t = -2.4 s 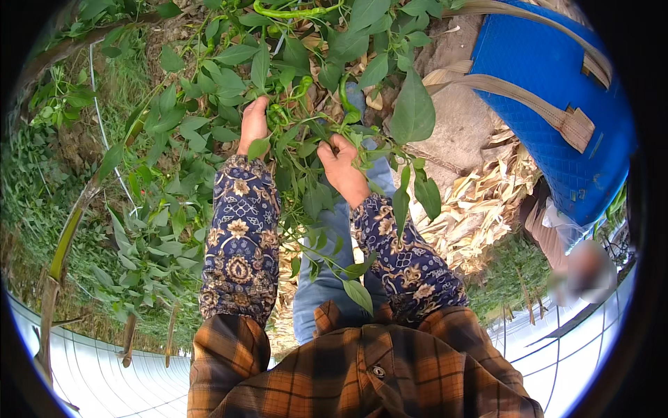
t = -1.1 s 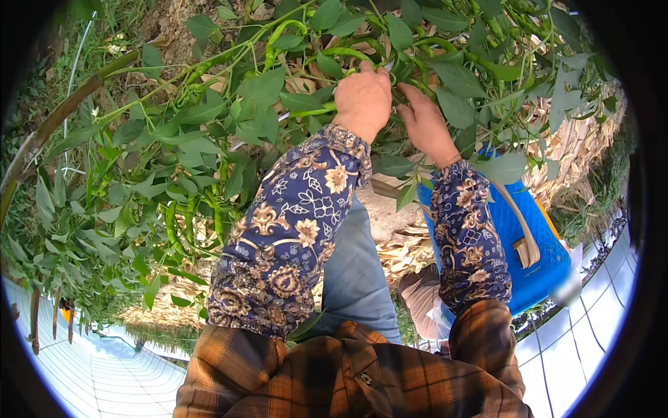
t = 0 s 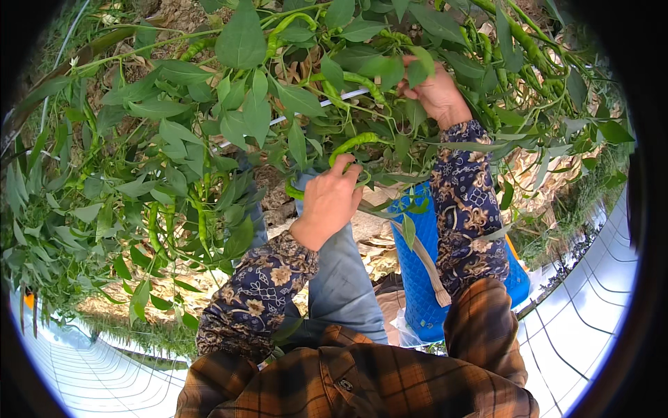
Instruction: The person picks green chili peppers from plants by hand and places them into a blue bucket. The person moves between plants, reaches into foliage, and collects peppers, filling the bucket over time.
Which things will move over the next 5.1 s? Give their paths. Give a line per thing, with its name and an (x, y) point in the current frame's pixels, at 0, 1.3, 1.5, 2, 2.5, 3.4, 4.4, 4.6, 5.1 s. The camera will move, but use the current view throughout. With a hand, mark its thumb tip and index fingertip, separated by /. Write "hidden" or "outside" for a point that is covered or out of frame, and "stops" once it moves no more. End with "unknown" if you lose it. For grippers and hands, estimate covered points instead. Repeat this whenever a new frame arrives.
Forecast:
bunch of green chili peppers: (334, 159) (316, 218) (303, 217) (304, 193) (322, 207) (290, 269) (306, 295) (295, 291) (289, 293)
left hand: (357, 188)/(358, 170) (297, 189)/(316, 198) (303, 208)/(313, 199) (327, 207)/(327, 192) (345, 226)/(344, 218) (288, 263)/(313, 245) (296, 292)/(318, 278) (283, 287)/(306, 277) (279, 292)/(301, 279)
right hand: (399, 63)/(392, 58) (410, 55)/(416, 50) (401, 65)/(404, 59) (397, 68)/(398, 57) (402, 59)/(399, 49) (375, 120)/(373, 99) (330, 51)/(335, 44) (336, 66)/(339, 55) (321, 53)/(324, 48)

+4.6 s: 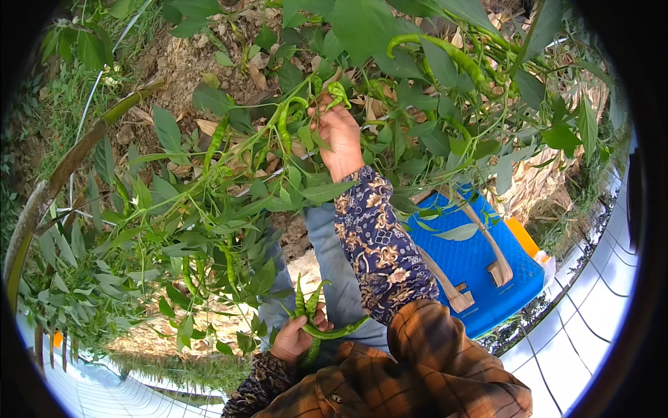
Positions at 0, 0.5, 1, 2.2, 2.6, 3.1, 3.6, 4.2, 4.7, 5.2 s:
bunch of green chili peppers: (313, 320) (308, 322) (278, 315) (291, 313) (287, 316) (283, 297) (288, 305) (287, 301) (280, 310) (270, 324)
thick green chili pepper: hidden hidden hidden hidden hidden hidden hidden (409, 134) (302, 286) (287, 290)
left hand: (302, 317)/(323, 306) (298, 322)/(318, 308) (270, 334)/(280, 314) (285, 332)/(306, 283) (284, 340)/(308, 297) (280, 321)/(295, 281) (276, 325)/(299, 283) (278, 321)/(306, 272) (262, 329)/(293, 306) (253, 355)/(280, 324)
right hand: (320, 111)/(321, 99) (306, 100)/(307, 94) (378, 151)/(379, 147) (422, 118)/(429, 110) (422, 161)/(422, 157) (361, 217)/(360, 205) (403, 100)/(405, 104) (423, 172)/(425, 174) (349, 330)/(355, 323) (372, 96)/(383, 93)

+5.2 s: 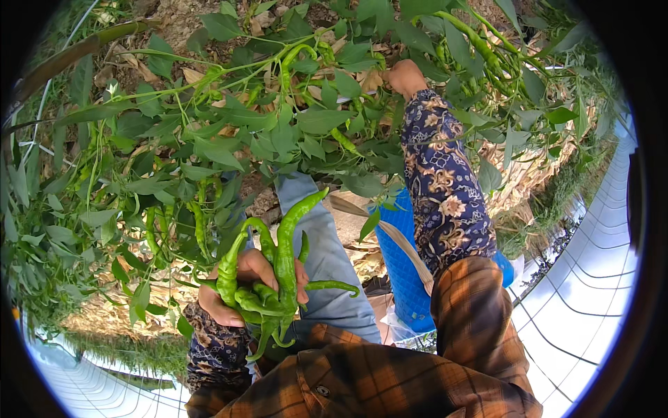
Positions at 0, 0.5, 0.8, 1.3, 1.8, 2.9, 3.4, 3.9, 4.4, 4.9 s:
bunch of green chili peppers: (261, 287) (245, 307) (290, 409) (442, 385) (471, 314) (484, 275) hidden hidden hidden hidden
thick green chili pepper: (286, 246) (269, 289) (317, 401) hidden hidden hidden hidden hidden hidden hidden
long green chili pepper: hidden (347, 219) (335, 396) hidden hidden hidden hidden hidden hidden hidden
leafy pepper plant branch: hidden hidden hidden hidden hidden hidden (565, 157) (540, 77) (511, 82) (462, 103)
left hand: (235, 328)/(277, 287) (221, 327)/(252, 251) outside/(314, 374) (440, 403)/(471, 366) (484, 345)/(499, 310) (188, 240)/(190, 223) (226, 247)/(228, 233) (239, 266)/(241, 256) (271, 274)/(273, 260) (301, 245)/(310, 224)
right hand: (378, 75)/(388, 76) (356, 296)/(370, 294) (335, 402)/(348, 397) (401, 405)/(449, 359) (476, 318)/(471, 313) (476, 276)/(480, 269) (486, 286)/(499, 273) (522, 85)/(531, 73) (502, 109)/(503, 98) (440, 157)/(433, 153)

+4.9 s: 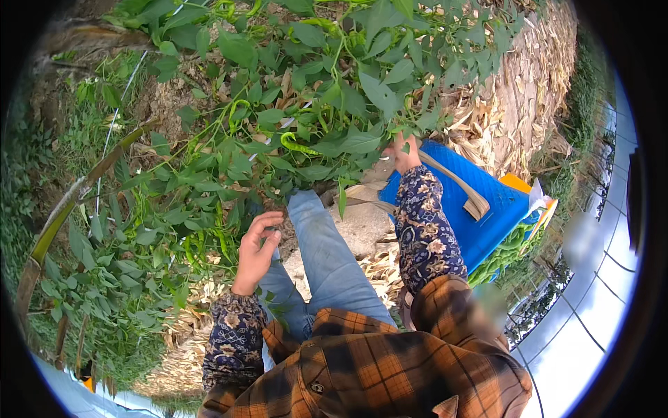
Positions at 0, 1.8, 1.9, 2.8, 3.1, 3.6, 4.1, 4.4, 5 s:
handful of green chili peppers: hidden hidden hidden hidden hidden hidden hidden (428, 183) (396, 137)
leafy pepper plant branch: (371, 73) outside outside outside outside outside outside outside outside
left hand: (277, 235)/(280, 218) outside outside outside outside outside outside outside outside
right hand: (395, 126)/(390, 126) (407, 113)/(406, 109) (415, 114)/(412, 110) (397, 155)/(396, 151) (377, 137)/(373, 134) (362, 126)/(362, 122) (397, 137)/(398, 134) (460, 179)/(456, 173) (353, 24)/(355, 16)

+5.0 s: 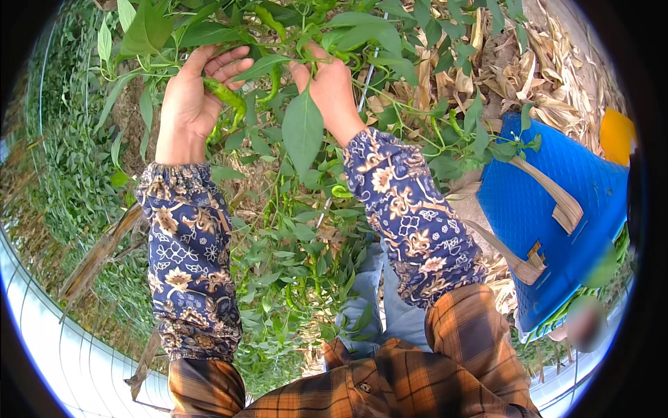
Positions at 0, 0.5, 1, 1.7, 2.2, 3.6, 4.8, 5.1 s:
handful of green chili peppers: (409, 175) (319, 151) (404, 138) (462, 99) (465, 83) hidden hidden hidden
leafy pepper plant branch: (214, 44) (212, 65) (237, 85) (345, 89) (368, 84) (336, 115) (292, 68) (236, 51)
left hand: (205, 42)/(226, 40) (186, 67)/(202, 61) (210, 94)/(225, 69) (346, 142)/(344, 127) (387, 144)/(377, 127) (309, 204)/(305, 194) (395, 109)/(392, 62) (250, 82)/(239, 56)
right hand: (298, 67)/(298, 53) (333, 105)/(326, 118) (334, 136)/(333, 118) (369, 126)/(366, 123) (407, 114)/(404, 109) unknown

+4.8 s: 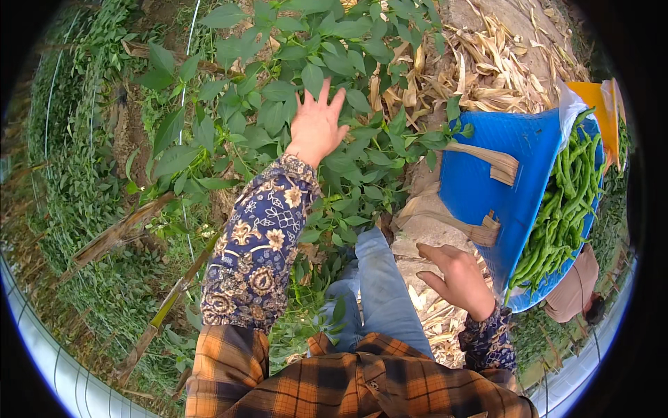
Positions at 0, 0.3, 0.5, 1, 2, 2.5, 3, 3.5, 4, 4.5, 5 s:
green chili pepper: hidden hidden hidden hidden hidden hidden hidden (453, 24) outside outside (395, 78)
leafy pepper plant branch: (277, 104) (236, 93) (232, 99) (237, 111) (232, 104) (219, 120) (219, 121) (231, 117) (227, 119) (225, 122) (234, 121)
left hand: (347, 125)/(341, 91) (247, 116)/(239, 96) (236, 126)/(228, 110) (250, 120)/(244, 98) (222, 114)/(226, 105) (207, 129)/(207, 129) (213, 130)/(211, 133) (220, 132)/(215, 122) (221, 132)/(215, 118) (221, 135)/(213, 121) (227, 134)/(220, 118)
right hand: (429, 278)/(431, 249) (393, 208)/(392, 186) (348, 135)/(345, 122) (297, 106)/(299, 106) (248, 144)/(253, 136) (363, 60)/(361, 57) (371, 43)/(367, 43) outside (350, 33)/(352, 33) outside (390, 30)/(391, 35)

